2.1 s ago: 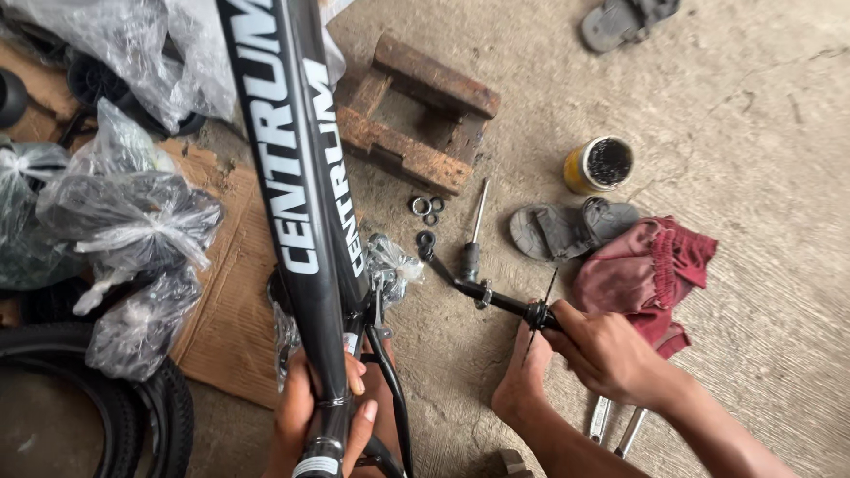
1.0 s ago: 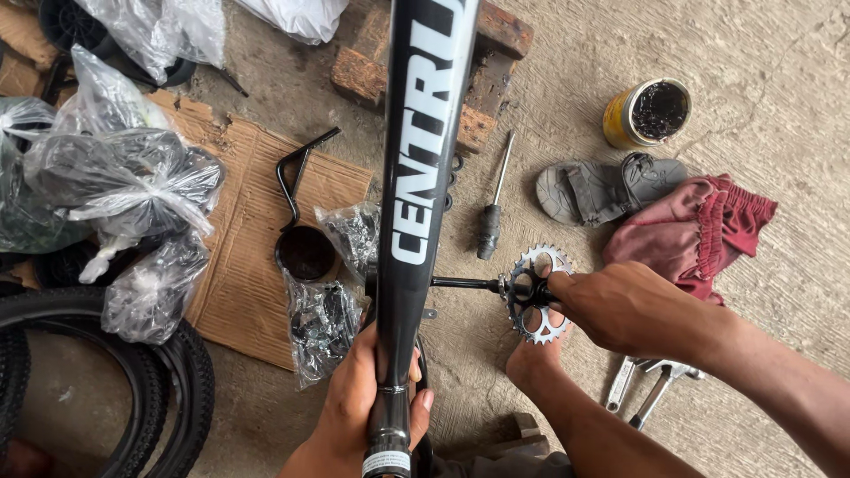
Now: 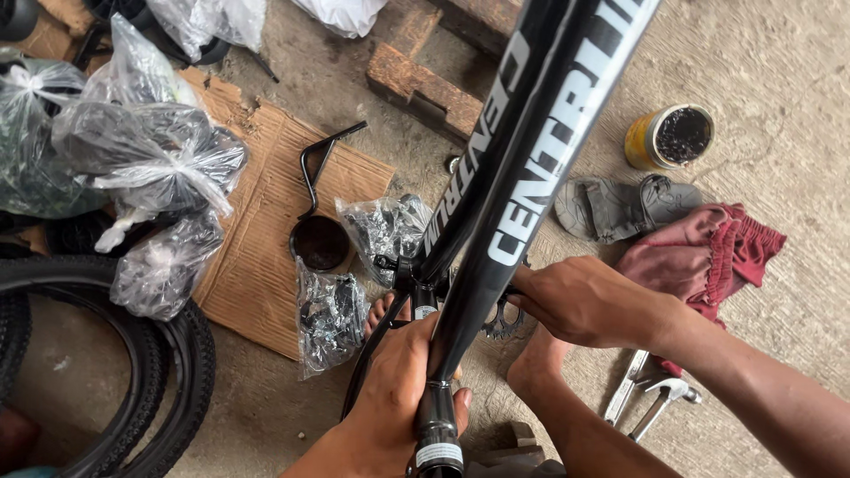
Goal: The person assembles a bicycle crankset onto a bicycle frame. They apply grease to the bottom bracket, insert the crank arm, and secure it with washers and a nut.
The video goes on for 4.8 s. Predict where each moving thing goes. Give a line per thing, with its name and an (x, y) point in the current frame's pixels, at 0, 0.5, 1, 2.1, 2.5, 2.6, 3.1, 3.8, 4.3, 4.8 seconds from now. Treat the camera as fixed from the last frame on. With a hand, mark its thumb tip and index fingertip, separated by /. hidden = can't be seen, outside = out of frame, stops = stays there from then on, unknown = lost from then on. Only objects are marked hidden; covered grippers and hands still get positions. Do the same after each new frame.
black Centrum bicycle frame: (467, 219) (452, 226) (413, 238) (362, 228) (388, 234) (409, 238) (517, 185) (608, 259) (668, 309) (694, 323)
black crankset with chainring: (502, 303) (486, 298) (455, 294) (417, 288) (409, 284) (424, 292) (418, 231) (470, 245) (524, 226) (541, 246)
left hand: (462, 391)/(448, 309) (452, 391)/(433, 315) (426, 400)/(397, 330) (388, 420)/(362, 366) (405, 416)/(389, 355) (412, 412)/(397, 339) (493, 331)/(487, 287) (551, 397)/(571, 355) (603, 444)/(631, 403) (615, 421)/(655, 393)
right hand: (513, 304)/(516, 297) (497, 299)/(493, 286) (467, 311)/(487, 303) (424, 294)/(412, 309) (417, 288)/(398, 290) (417, 286)/(402, 297) (485, 279)/(476, 269) (547, 283)/(531, 304) (585, 274)/(570, 275) (575, 308)/(574, 292)

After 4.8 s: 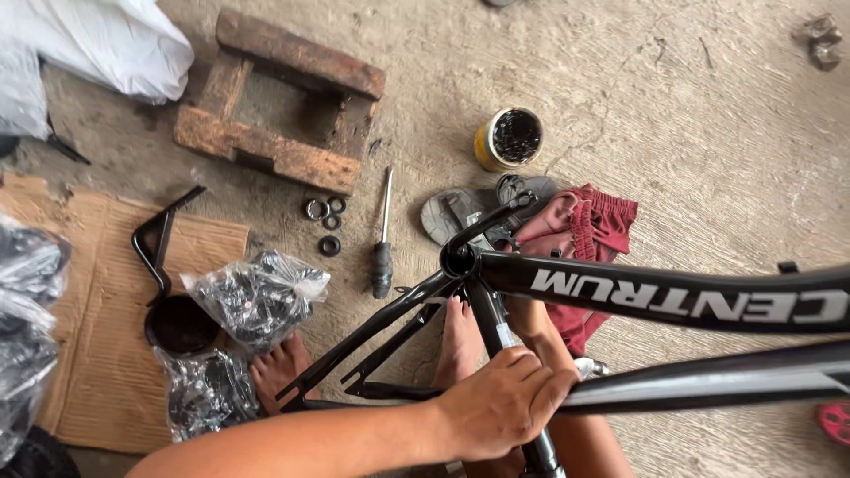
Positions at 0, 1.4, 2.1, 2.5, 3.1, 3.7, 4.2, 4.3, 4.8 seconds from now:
black Centrum bicycle frame: (598, 289) (585, 253) (595, 267) (615, 244) (587, 257) (597, 260) (596, 242) (596, 241) (597, 255)
black crankset with chainring: (458, 250) (456, 251) (459, 266) (490, 241) (455, 260) (475, 256) (481, 238) (482, 239) (481, 250)
left hand: (543, 407)/(569, 370) (554, 368)/(567, 320) (414, 342)/(407, 317) (332, 285)/(317, 263) (420, 320)/(404, 279) (394, 294)/(380, 265) (346, 283)/(335, 263) (349, 281)/(338, 263) (350, 286)/(342, 268)
right hand: (503, 300)/(499, 285) (507, 289)/(495, 277) (486, 290)/(474, 262) (521, 270)/(505, 280) (493, 286)/(481, 273) (516, 286)/(499, 285) (518, 262)/(491, 257) (519, 262)/(492, 258) (518, 274)/(492, 269)

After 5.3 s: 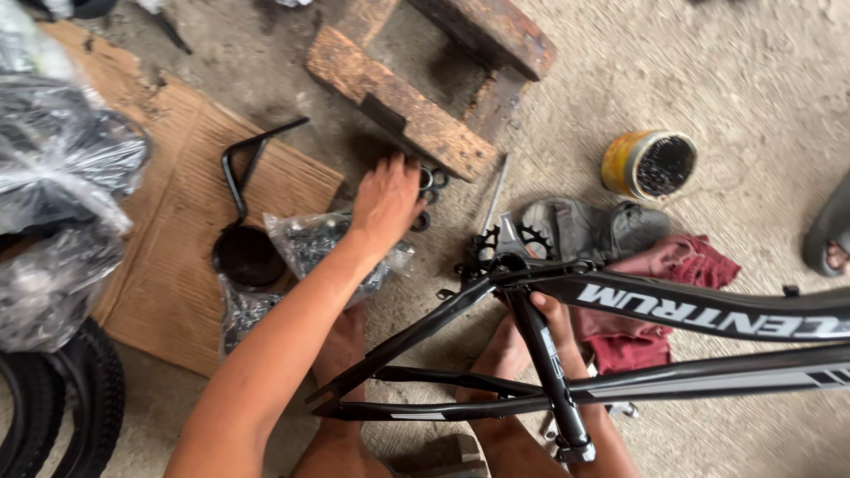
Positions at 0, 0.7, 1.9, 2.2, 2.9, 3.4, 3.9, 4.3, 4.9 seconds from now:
black Centrum bicycle frame: (637, 304) (619, 308) (591, 310) (596, 307) (602, 299) (609, 294) stops
black crankset with chainring: (510, 255) (492, 259) (486, 265) (484, 263) (483, 260) (490, 257) (494, 257) stops
silver bearing ring: (424, 178) (433, 182) (556, 277) (518, 284) (512, 268) (506, 262) stops
left hand: (424, 201)/(411, 164) (422, 211)/(431, 180) (477, 308)/(485, 263) (461, 308)/(467, 265) (467, 293)/(463, 258) (468, 280)/(474, 249) (469, 275)/(473, 249) (471, 276)/(482, 246) (472, 264)/(491, 242)
right hand: (539, 295)/(518, 282) (518, 302)/(510, 263) (489, 302)/(482, 276) (496, 300)/(486, 281) (501, 295)/(496, 264) (507, 292)/(498, 258) (511, 291)/(501, 259) (516, 291)/(504, 261) (528, 296)/(502, 255)

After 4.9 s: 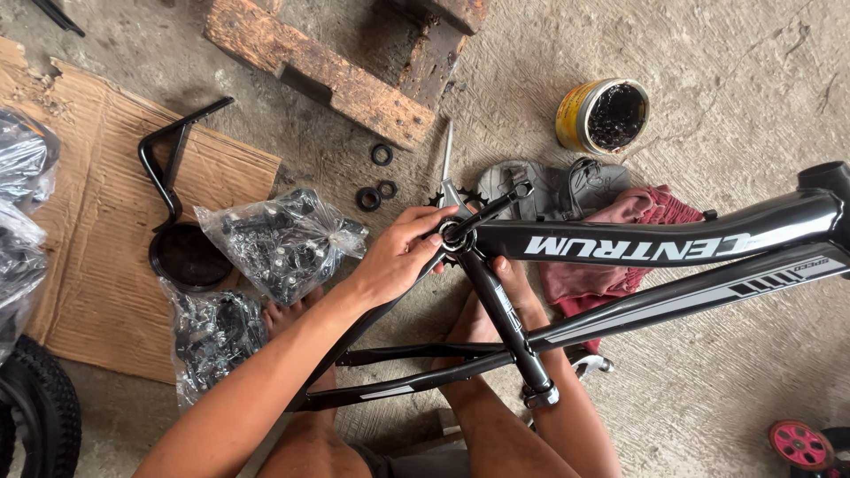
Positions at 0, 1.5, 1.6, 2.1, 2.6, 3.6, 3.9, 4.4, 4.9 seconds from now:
black Centrum bicycle frame: (584, 248) (590, 256) (594, 258) (597, 250) (591, 255) (600, 260) (596, 248) stops
left hand: (442, 237)/(459, 212) (441, 245)/(459, 212) (443, 246)/(462, 211) (452, 239)/(468, 208) (444, 244)/(461, 210) (449, 251)/(465, 213) (460, 255)/(456, 208) (449, 233)/(461, 211) (452, 237)/(457, 216)
right hand: (502, 263)/(476, 224) (484, 242)/(484, 216) (486, 243)/(491, 216) (492, 225)/(492, 207) (483, 229)/(491, 204) (483, 234)/(486, 212) (487, 217)/(494, 203) (489, 219)/(497, 202) (481, 227)/(491, 201)

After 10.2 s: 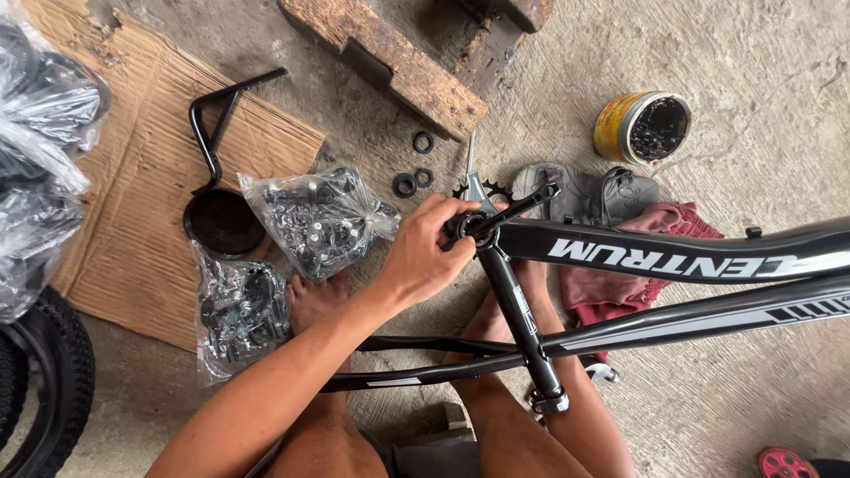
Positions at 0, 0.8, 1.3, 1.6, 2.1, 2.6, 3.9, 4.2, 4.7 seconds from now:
black Centrum bicycle frame: (608, 255) (609, 248) (609, 249) (607, 250) (597, 250) (609, 237) (609, 255) (608, 249) (608, 243)
black crankset with chainring: (491, 219) (492, 214) (487, 211) (486, 211) (479, 213) (488, 200) (487, 219) (495, 210) (493, 207)
clear plastic bag of metal parts: (321, 220) (321, 220) (321, 220) (321, 220) (321, 220) (321, 220) (321, 220) (349, 228) (334, 230)
left hand: (469, 244)/(474, 215) (477, 246)/(474, 202) (475, 240)/(470, 212) (475, 241)/(469, 215) (469, 248)/(453, 196) (237, 173)/(187, 137) (359, 175)/(346, 146) (346, 188)/(330, 160) (326, 187)/(314, 172)
right hand: (503, 232)/(500, 213) (507, 231)/(502, 209) (511, 232)/(509, 211) (509, 235)/(510, 209) (503, 231)/(498, 206) (518, 218)/(509, 193) (513, 225)/(504, 202) (525, 215)/(509, 196) (522, 223)/(512, 197)

